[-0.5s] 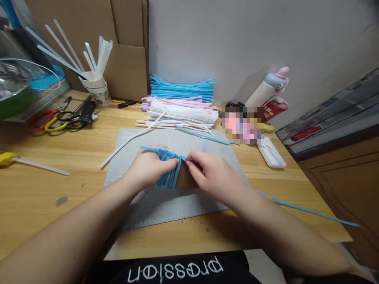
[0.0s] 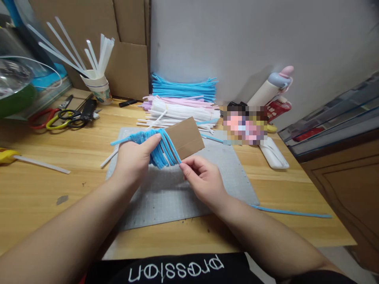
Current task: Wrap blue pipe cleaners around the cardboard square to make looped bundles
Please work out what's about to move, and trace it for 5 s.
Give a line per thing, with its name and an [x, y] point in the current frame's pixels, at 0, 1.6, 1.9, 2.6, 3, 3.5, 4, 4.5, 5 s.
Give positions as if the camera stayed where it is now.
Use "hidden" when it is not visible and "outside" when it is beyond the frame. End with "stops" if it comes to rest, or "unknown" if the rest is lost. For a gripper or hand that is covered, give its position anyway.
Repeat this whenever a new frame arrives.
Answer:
cardboard piece wrapped in blue pipe cleaners: [175, 144] [194, 199] [191, 205] [179, 166] [175, 148] [177, 144] [194, 203] [183, 179] [181, 161]
long blue pipe cleaner: [284, 212] hidden hidden [271, 200] [251, 195] [260, 200] [237, 192] [218, 187] [236, 186]

